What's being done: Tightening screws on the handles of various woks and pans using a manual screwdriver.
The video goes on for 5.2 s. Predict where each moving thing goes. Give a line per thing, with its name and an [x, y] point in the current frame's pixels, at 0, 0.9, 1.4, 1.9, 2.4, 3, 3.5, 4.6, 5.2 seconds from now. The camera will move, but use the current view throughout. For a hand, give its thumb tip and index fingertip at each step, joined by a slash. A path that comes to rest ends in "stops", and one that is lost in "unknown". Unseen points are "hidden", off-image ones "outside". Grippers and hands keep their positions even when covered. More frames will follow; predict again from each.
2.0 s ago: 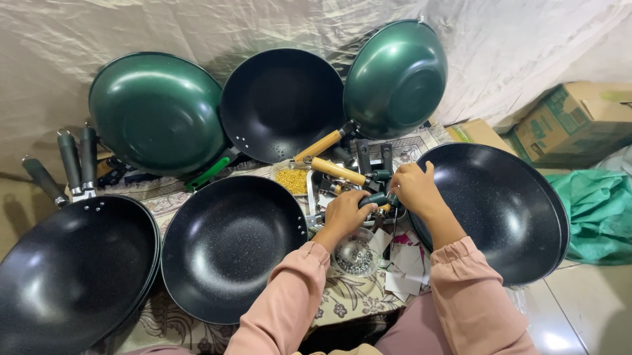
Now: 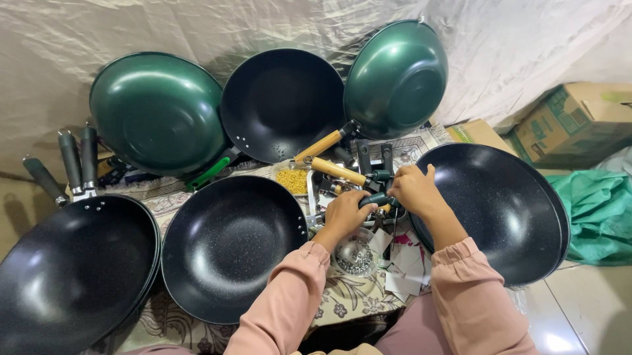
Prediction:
left hand: [374, 205]/[369, 197] [373, 206]/[368, 197] [373, 205]/[368, 198] [373, 205]/[369, 197] [335, 227]/[333, 205] [329, 226]/[327, 210] [333, 226]/[328, 212] [319, 254]/[313, 218] [311, 247]/[317, 213]

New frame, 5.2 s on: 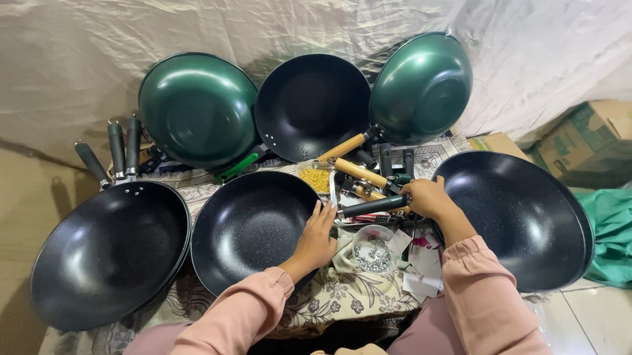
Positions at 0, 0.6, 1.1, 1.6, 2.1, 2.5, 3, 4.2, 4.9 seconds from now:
left hand: [328, 239]/[336, 206] [328, 237]/[336, 205] [328, 237]/[337, 205] [327, 237]/[336, 205] [327, 236]/[336, 204] [329, 237]/[336, 203] [384, 216]/[378, 182] [391, 205]/[383, 194] [391, 202]/[383, 193]
right hand: [407, 206]/[405, 197] [411, 192]/[408, 191] [412, 205]/[401, 197] [412, 199]/[405, 195] [406, 206]/[405, 193] [405, 209]/[403, 194] [409, 199]/[401, 189] [407, 198]/[402, 191] [407, 191]/[411, 186]

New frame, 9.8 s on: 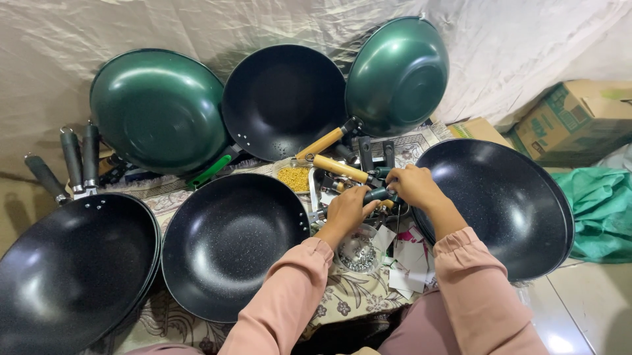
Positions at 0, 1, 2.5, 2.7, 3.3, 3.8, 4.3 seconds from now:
right hand: [391, 187]/[391, 184] [392, 189]/[393, 185] [393, 191]/[393, 188] [395, 192]/[393, 190] [391, 207]/[389, 190] [394, 188]/[391, 185] [398, 192]/[393, 192]

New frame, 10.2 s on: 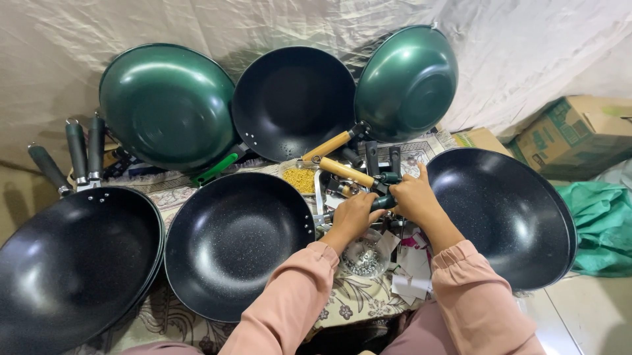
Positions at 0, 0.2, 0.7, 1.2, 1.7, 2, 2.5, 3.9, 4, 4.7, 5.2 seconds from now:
black speckled wok with dark green handle: [240, 248] [240, 248] [239, 248] [239, 250] [240, 249] [242, 243] [245, 241] [253, 240] stops
small thin wire loop: hidden hidden hidden hidden hidden hidden hidden [309, 165] [310, 165] [310, 165] [322, 197]
left hand: [381, 212]/[375, 198] [380, 212]/[374, 199] [381, 213]/[374, 200] [381, 213]/[374, 200] [381, 214]/[374, 201] [383, 213]/[376, 198] [369, 215]/[367, 200] [304, 178]/[306, 178] [305, 178]/[307, 176] [313, 175]/[315, 168] [310, 199]/[310, 197]
right hand: [399, 209]/[397, 193] [398, 211]/[396, 195] [397, 213]/[399, 197] [397, 213]/[399, 196] [397, 214]/[400, 198] [399, 213]/[402, 199] [391, 198]/[388, 189] [314, 177]/[313, 179] [312, 175]/[312, 176] [311, 164]/[311, 164] [334, 196]/[335, 193]

